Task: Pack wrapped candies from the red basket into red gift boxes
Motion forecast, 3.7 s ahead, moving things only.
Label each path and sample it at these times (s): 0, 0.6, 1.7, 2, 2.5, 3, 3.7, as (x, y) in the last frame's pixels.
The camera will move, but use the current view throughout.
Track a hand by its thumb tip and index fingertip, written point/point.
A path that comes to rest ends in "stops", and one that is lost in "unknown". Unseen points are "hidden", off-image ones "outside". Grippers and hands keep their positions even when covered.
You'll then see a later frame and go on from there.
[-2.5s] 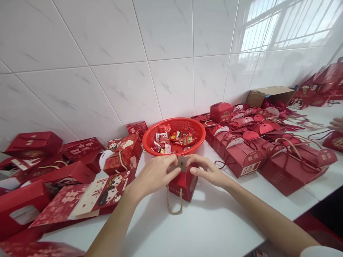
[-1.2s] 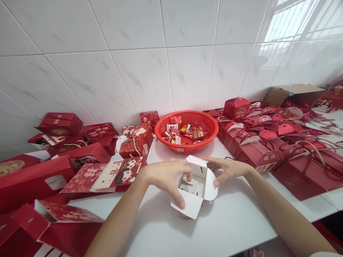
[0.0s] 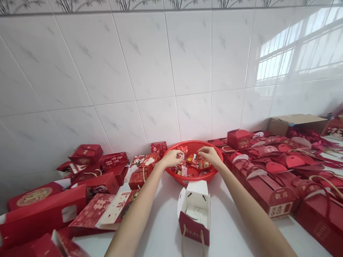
bunch of red wrapped candies: hidden (201, 161) (196, 157) (197, 156) (197, 156) (195, 155) (198, 150)
pink wrapped candy: (184, 171) (186, 169) (184, 166) (181, 166) (181, 166) (182, 167) (177, 171)
left hand: (184, 161)/(185, 156) (190, 164)/(188, 158) (190, 160)/(193, 155) (191, 154)/(189, 154) (188, 152)/(186, 153) (191, 158)/(191, 153) (190, 163)/(187, 162)

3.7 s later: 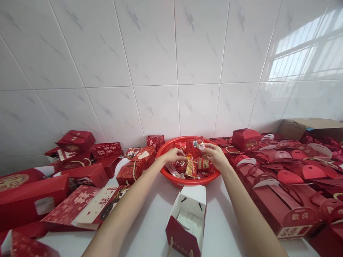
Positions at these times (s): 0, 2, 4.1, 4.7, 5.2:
small red gift box with rope handle: (186, 223) (184, 238) (174, 241) (178, 241) (185, 242)
bunch of red wrapped candies: (198, 148) (194, 198) hidden hidden hidden
left hand: (188, 162)/(185, 160) (173, 249)/(175, 219) (168, 241)/(170, 217) (169, 236)/(172, 213) (182, 241)/(171, 228)
right hand: (200, 149)/(202, 146) (183, 192)/(188, 190) (189, 243)/(178, 237) (185, 239)/(188, 227) (185, 243)/(188, 224)

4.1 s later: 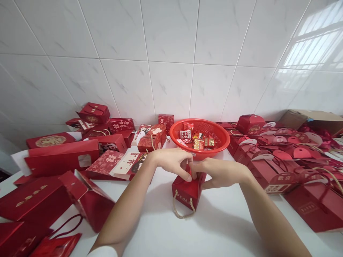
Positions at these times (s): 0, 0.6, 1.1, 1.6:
small red gift box with rope handle: (188, 187) (190, 188) (195, 189) (191, 187)
left hand: (189, 182)/(188, 170) (187, 182)/(188, 169) (197, 184)/(189, 177) (195, 184)/(187, 175)
right hand: (203, 185)/(194, 181) (199, 184)/(200, 178) (199, 186)/(199, 177) (185, 196)/(196, 174)

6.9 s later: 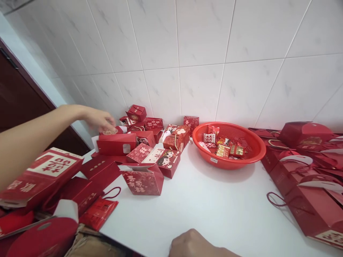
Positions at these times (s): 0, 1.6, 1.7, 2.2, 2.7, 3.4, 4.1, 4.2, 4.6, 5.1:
red gift box with gold emblem and rounded flaps: (111, 132) (144, 104) (160, 108) (241, 154) (224, 181) (207, 177) (206, 175) (206, 178) (212, 181) (214, 180)
left hand: (127, 132)/(120, 126) (148, 100)/(142, 82) (162, 106)/(162, 79) (231, 184)/(257, 133) (218, 193)/(223, 172) (198, 197)/(203, 168) (192, 187)/(206, 157) (190, 188)/(204, 161) (197, 188)/(210, 163) (207, 153)/(209, 146)

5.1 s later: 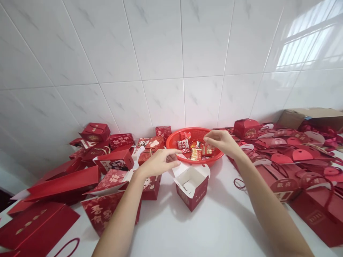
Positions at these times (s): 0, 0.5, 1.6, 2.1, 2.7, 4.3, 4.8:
left hand: (181, 162)/(183, 154) (200, 144)/(204, 141) unknown
right hand: (203, 140)/(204, 141) (211, 133)/(212, 133) (208, 135)/(208, 135) (208, 136)/(208, 135) (208, 135)/(210, 134) (211, 128)/(215, 131) (211, 129)/(214, 131)

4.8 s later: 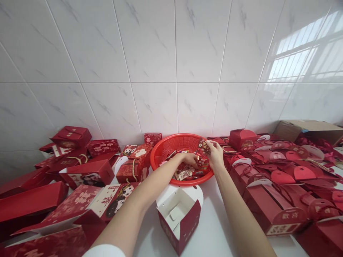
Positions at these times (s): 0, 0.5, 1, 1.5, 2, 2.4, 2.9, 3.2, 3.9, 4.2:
red gift box with gold emblem and rounded flaps: (180, 218) (180, 218) (180, 218) (180, 218) (180, 218) (180, 218) (180, 218) (183, 226) (179, 231) (180, 228)
bunch of dark red patterned candy packets: (202, 153) (203, 152) (203, 151) (202, 150) (201, 149) (193, 146) (187, 181) (186, 182) (185, 216) (182, 222)
left hand: (195, 164)/(197, 161) (205, 165)/(206, 160) (199, 161)/(201, 159) (201, 147)/(200, 147) (199, 146)/(198, 139) (189, 141)/(188, 133) (177, 181)/(177, 177) (173, 219)/(177, 199) (167, 231)/(180, 199) (166, 233)/(178, 195)
right hand: (204, 140)/(208, 142) (205, 139)/(209, 142) (201, 143)/(206, 139) (200, 143)/(204, 142) (203, 141)/(207, 143) (196, 140)/(198, 140) (186, 179)/(189, 170) (179, 196)/(181, 186) (187, 211)/(178, 213) (189, 211)/(181, 202)

